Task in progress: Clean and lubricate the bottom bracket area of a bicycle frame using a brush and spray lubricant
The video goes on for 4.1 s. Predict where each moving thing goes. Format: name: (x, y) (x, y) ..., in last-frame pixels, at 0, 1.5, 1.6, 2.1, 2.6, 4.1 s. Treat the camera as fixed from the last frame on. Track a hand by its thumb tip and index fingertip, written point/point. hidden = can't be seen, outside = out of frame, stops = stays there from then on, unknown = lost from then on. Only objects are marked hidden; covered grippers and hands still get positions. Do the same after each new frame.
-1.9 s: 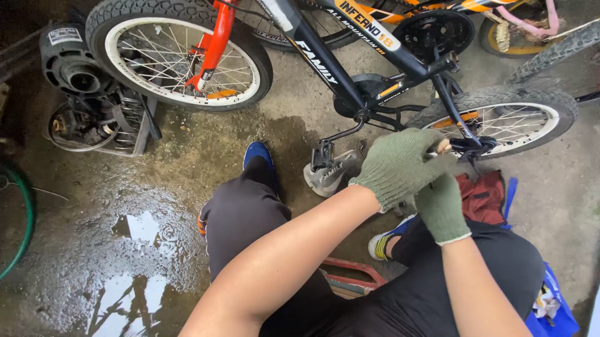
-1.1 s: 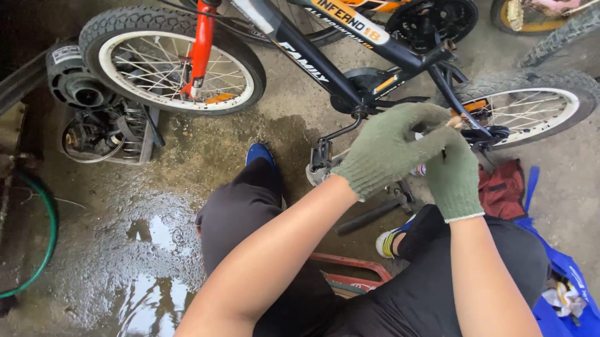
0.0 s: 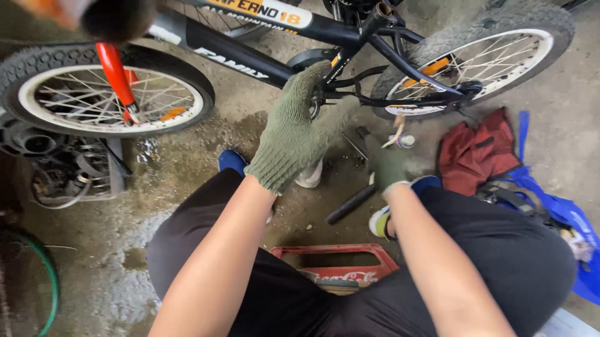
old white toothbrush: (394, 139) (422, 126) (443, 131) (374, 222) (452, 187) (409, 181)
bicycle saddle: (309, 174) (373, 135) (380, 131) (355, 172) (355, 165) (345, 157)
left hand: (348, 110)/(331, 69) (355, 118)/(342, 113) (354, 119)/(336, 119) (346, 143)/(360, 147) (338, 172)/(332, 147) (341, 196)/(338, 144)
right hand: (371, 141)/(372, 142) (383, 135)/(398, 113) (402, 134)/(416, 116) (351, 226)/(357, 191) (399, 174)/(414, 153) (379, 181)/(366, 161)

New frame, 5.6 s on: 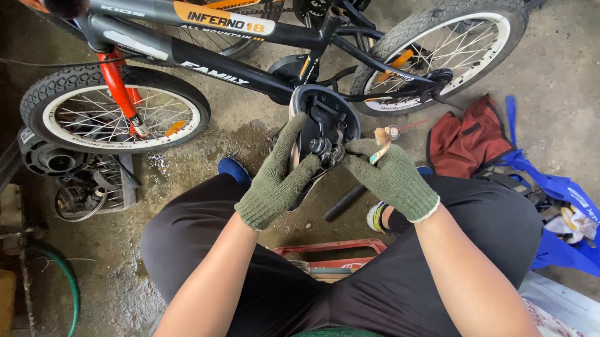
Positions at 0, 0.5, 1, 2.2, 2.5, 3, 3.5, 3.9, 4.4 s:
old white toothbrush: (376, 157) (366, 158) (379, 152) (375, 163) (377, 160) (386, 159) (382, 165) stops
bicycle saddle: (322, 136) (326, 131) (338, 121) (338, 141) (338, 143) (338, 147) (341, 151) (344, 164) (348, 162)
left hand: (315, 152)/(308, 116) (315, 161)/(316, 125) (328, 152)/(324, 111) (323, 160)/(324, 145) (328, 159)/(327, 146) (334, 156)/(332, 145) (334, 158)/(335, 151) (331, 171)/(331, 161) (343, 198)/(337, 179)
right hand: (352, 164)/(343, 150) (333, 175)/(335, 161) (352, 158)/(342, 142) (345, 166)/(350, 171) (353, 157)/(357, 157) (358, 158)/(360, 158) (361, 163)/(356, 166) (354, 169)/(355, 175) (357, 166)/(358, 183)

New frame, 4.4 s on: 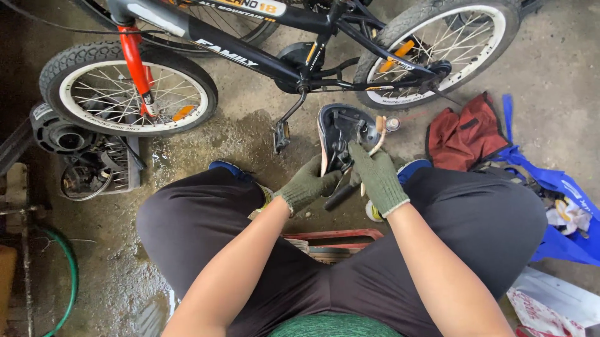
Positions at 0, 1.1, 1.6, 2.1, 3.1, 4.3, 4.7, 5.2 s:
old white toothbrush: (374, 150) (378, 144) (399, 141) (423, 137) (408, 196) (434, 42) (431, 36) (429, 27)
bicycle saddle: (343, 140) (296, 136) (296, 152) (300, 147) stops
dark metal seat post: hidden (359, 125) (359, 125) (359, 125) (369, 142) outside outside outside
left hand: (339, 179)/(333, 162) (296, 167)/(289, 168) (274, 170)/(272, 168) (323, 156)/(322, 164) (353, 143)/(351, 138) outside outside outside
right hand: (353, 148)/(353, 165) (367, 134)/(368, 137) (389, 134)/(393, 129) (416, 128)/(415, 119) (484, 87)/(480, 78) (425, 34)/(416, 27) (422, 28)/(413, 16) (417, 19)/(412, 6)

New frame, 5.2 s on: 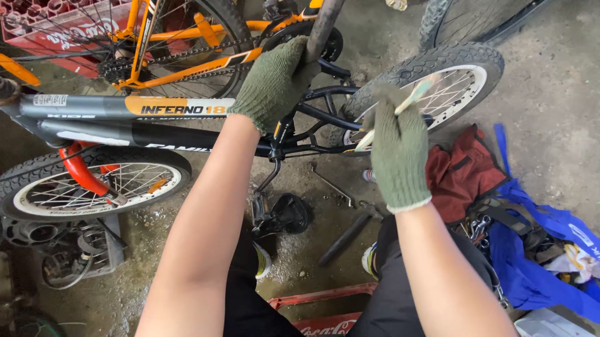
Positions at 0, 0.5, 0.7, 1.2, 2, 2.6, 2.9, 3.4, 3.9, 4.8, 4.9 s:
old white toothbrush: (396, 112) (381, 54) (368, 47) (355, 30) (356, 34) (370, 29) (369, 32) (365, 36) (361, 35) (372, 37) (363, 32)
left hand: (314, 69)/(313, 51) (315, 71)/(316, 47) (316, 70)/(317, 47) (316, 72)/(321, 53) (323, 73)/(329, 42) (341, 60)/(339, 45) (345, 72)/(345, 46) (347, 59)/(345, 33) (356, 47)/(352, 15) (349, 43)/(338, 0) (349, 39)/outside
right hand: (381, 106)/(373, 92) (364, 52)/(363, 25) (351, 41)/(353, 22) (323, 10)/(316, 18) (329, 17)/(331, 18) (349, 23)/(351, 14) (340, 21)/(345, 6) (333, 24)/(349, 2) (341, 25)/outside (333, 30)/(359, 1) (335, 30)/(358, 1)

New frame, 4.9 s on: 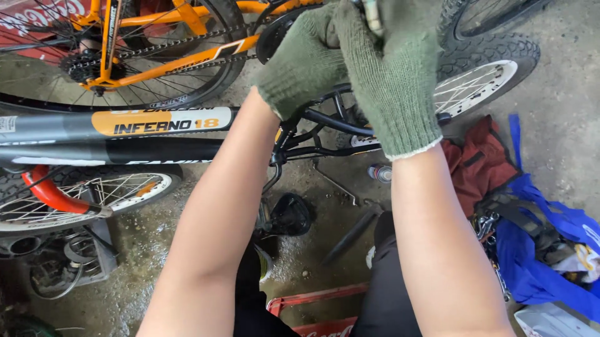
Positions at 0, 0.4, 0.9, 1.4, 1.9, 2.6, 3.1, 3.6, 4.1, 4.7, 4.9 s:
old white toothbrush: (374, 21) (386, 21) (448, 24) (453, 28) (472, 30) (455, 39) (446, 45) (406, 53) (401, 50) (400, 55) (406, 53)
dark metal seat post: (334, 34) (341, 26) (344, 7) outside outside (315, 58) (326, 21) (316, 38) (326, 24) (318, 38) (332, 32)
left hand: (354, 27)/outside (357, 40)/outside (350, 19)/(344, 32) (377, 30)/outside outside/(374, 12) outside (355, 24)/(344, 24) (341, 45)/(328, 44) (356, 5)/(340, 29) (348, 20)/(346, 33) (361, 27)/(353, 10)
right hand: (340, 17)/outside outside outside (422, 3)/outside outside (430, 8)/outside (422, 13)/outside (376, 37)/(374, 25) (372, 40)/(372, 20) (371, 48)/(371, 30) (377, 42)/(380, 26)

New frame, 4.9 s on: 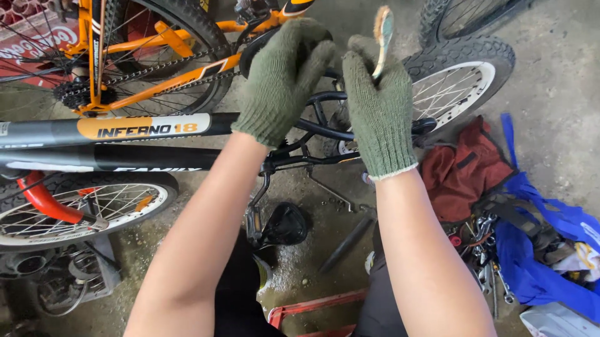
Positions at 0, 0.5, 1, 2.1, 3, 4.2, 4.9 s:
old white toothbrush: (378, 71) (379, 74) (371, 76) (305, 100) (287, 109) (327, 125) (322, 128)
dark metal seat post: (304, 56) (296, 58) (297, 57) (275, 126) (262, 136) (296, 138) (290, 138)
black kids' bicycle with red fork: (216, 157) (216, 157) (216, 157) (221, 173) (184, 175) (191, 166) (187, 168)
left hand: (331, 50)/(322, 35) (326, 36)/(324, 50) (325, 38)/(326, 47) (275, 154)/(272, 96) (280, 157)/(271, 103) (285, 164)/(272, 117) (285, 168)/(274, 123)
right hand: (349, 62)/(351, 47) (350, 67)/(352, 49) (348, 73)/(346, 60) (281, 111)/(281, 100) (270, 95)/(280, 85) (296, 127)/(315, 112) (298, 127)/(313, 120)

